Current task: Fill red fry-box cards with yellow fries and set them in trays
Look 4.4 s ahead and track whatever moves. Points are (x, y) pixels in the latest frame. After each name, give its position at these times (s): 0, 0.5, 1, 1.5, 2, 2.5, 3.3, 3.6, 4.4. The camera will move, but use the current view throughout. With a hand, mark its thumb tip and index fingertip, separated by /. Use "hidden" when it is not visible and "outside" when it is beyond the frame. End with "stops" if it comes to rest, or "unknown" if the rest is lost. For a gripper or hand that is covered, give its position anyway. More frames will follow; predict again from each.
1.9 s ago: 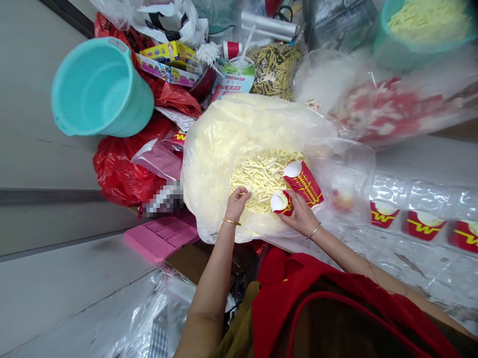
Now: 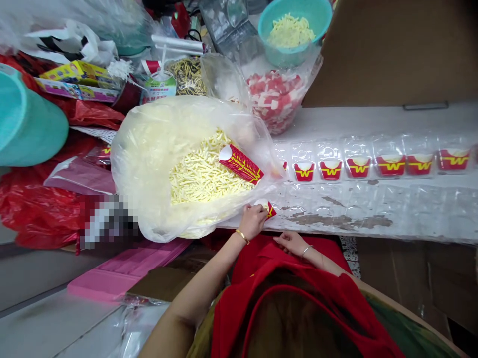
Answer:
red fry-box card: hidden hidden (220, 156) (226, 159) (224, 175) (224, 178) (221, 186) (221, 183) (217, 184)
left hand: (267, 217)/(270, 219) (272, 216)/(276, 217) (227, 173)/(229, 169) (217, 161)/(217, 161) (204, 166)/(203, 161) (192, 167)/(190, 168) (215, 183)/(218, 182) (208, 176)/(212, 176) (194, 179)/(196, 181)
right hand: (273, 238)/(277, 240) (275, 227)/(275, 231) (257, 214)/(261, 220) (222, 169)/(230, 150) (220, 185)/(225, 160) (222, 188)/(225, 163) (222, 194)/(215, 175) (222, 192)/(220, 172) (217, 192)/(216, 170)

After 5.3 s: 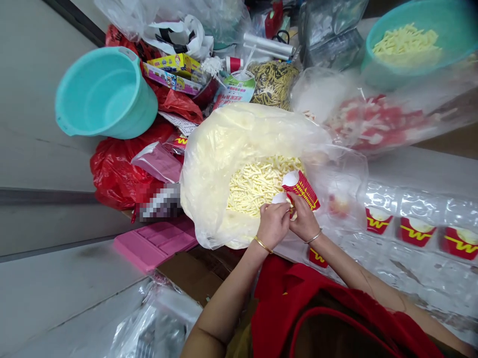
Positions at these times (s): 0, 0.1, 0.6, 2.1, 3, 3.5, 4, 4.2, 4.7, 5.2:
red fry-box card: (283, 202) (287, 202) (285, 204) (285, 205) (340, 251) (370, 282) (356, 263) (358, 267) (354, 272) (354, 272)
left hand: (288, 213)/(293, 207) (286, 209)/(288, 202) (256, 182)/(256, 185) (274, 198)/(274, 196) (344, 252)/(346, 251) (371, 290)/(371, 294) (359, 271)/(365, 272) (359, 271)/(364, 269) (293, 177)/(286, 172) (283, 177)/(284, 178)
right hand: (285, 212)/(286, 193) (284, 212)/(288, 191) (281, 213)/(289, 191) (282, 214)/(289, 193) (334, 260)/(343, 239) (367, 296)/(385, 280) (377, 283)/(361, 285) (375, 286)/(362, 289) (333, 236)/(328, 231) (291, 192)/(307, 171)

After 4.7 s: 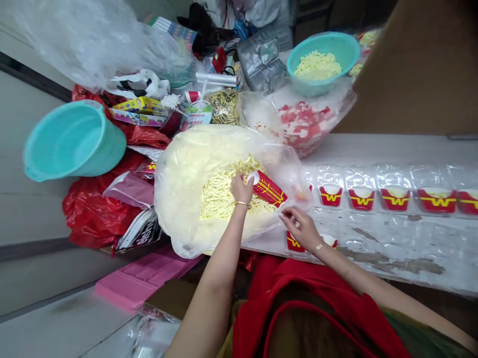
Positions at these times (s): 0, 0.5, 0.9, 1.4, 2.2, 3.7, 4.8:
red fry-box card: (255, 180) (254, 182) (255, 186) (255, 193) (250, 203) (244, 204) (251, 201)
left hand: (252, 178)/(246, 176) (241, 180)/(243, 181) (239, 179)/(236, 172) (228, 182)/(226, 181) (244, 199)/(247, 200) (237, 200)/(234, 206) (254, 208)/(257, 207)
right hand: (283, 218)/(282, 215) (254, 192)/(262, 171) (251, 196)/(258, 173) (251, 204)/(257, 180) (248, 211)/(245, 191) (243, 212)/(240, 191) (254, 211)/(253, 192)

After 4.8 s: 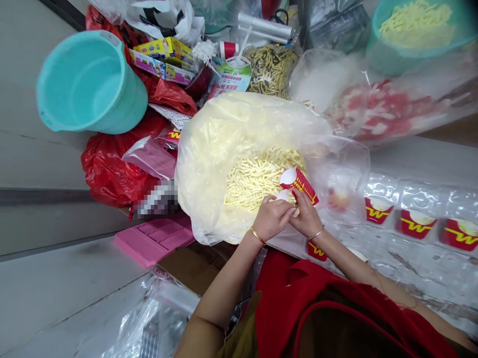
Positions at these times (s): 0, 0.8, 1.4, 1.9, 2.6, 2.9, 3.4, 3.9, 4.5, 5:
red fry-box card: (288, 200) (285, 201) (276, 203) (282, 206) (311, 229) (347, 243) (415, 283) (406, 279) (398, 275) (398, 275)
red fry-box card: hidden hidden hidden hidden hidden hidden hidden hidden (307, 187) (294, 186)
stack of red fry-box cards: (300, 185) (300, 185) (300, 185) (300, 185) (300, 185) (300, 185) (300, 185) (300, 185) (310, 195) (307, 187)
left hand: (293, 211)/(296, 209) (254, 183)/(249, 189) (272, 197)/(268, 204) (278, 204)/(280, 208) (318, 255)/(324, 240) (354, 266)/(357, 261) (410, 293)/(403, 288) (405, 287)/(402, 279) (293, 180)/(287, 177) (280, 183)/(279, 186)
right hand: (286, 210)/(291, 189) (280, 210)/(288, 187) (272, 212)/(276, 188) (276, 215)/(277, 194) (307, 234)/(317, 213) (346, 253)/(349, 237) (402, 303)/(394, 303) (402, 290)/(398, 287) (338, 250)/(334, 244) (286, 195)/(300, 175)

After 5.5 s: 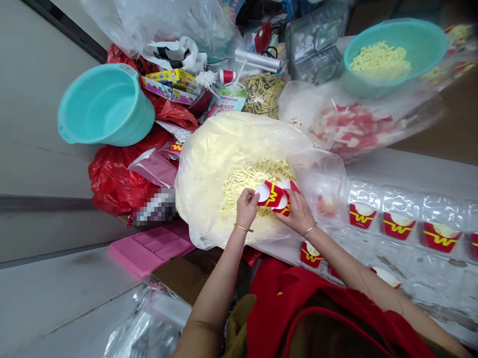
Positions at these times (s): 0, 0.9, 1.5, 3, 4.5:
red fry-box card: (283, 204) (282, 203) (274, 206) (264, 202) (282, 203)
red fry-box card: (267, 195) (265, 213) stops
left hand: (259, 196)/(257, 198) (254, 189)/(250, 189) (270, 203)/(270, 202) (245, 195)/(239, 202) (263, 180)/(261, 177)
right hand: (277, 212)/(285, 189) (275, 211)/(286, 189) (270, 214)/(271, 193) (261, 211)/(266, 190) (278, 212)/(286, 190)

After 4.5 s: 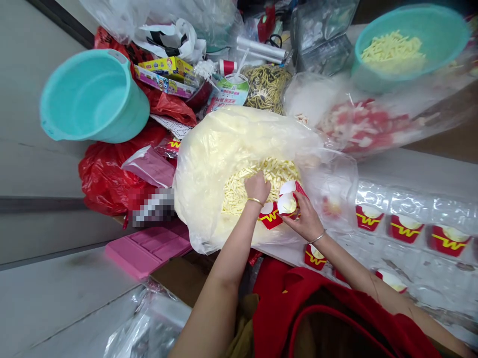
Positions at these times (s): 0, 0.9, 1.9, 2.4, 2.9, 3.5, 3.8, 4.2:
red fry-box card: (288, 206) (273, 203) (287, 208) (288, 211) (286, 213) (307, 235) (332, 248) (407, 281)
left hand: (267, 181)/(264, 177) (257, 200)/(251, 203) (258, 191)/(255, 191) (247, 194)/(244, 188) (261, 203)/(259, 208) (314, 244)/(311, 240) (335, 252)/(333, 248) (411, 301)/(406, 305)
right hand: (284, 215)/(292, 192) (269, 212)/(276, 189) (282, 218)/(290, 196) (283, 220)/(291, 197) (281, 222)/(289, 199) (302, 243)/(306, 221) (324, 253)/(331, 231) (403, 290)/(409, 274)

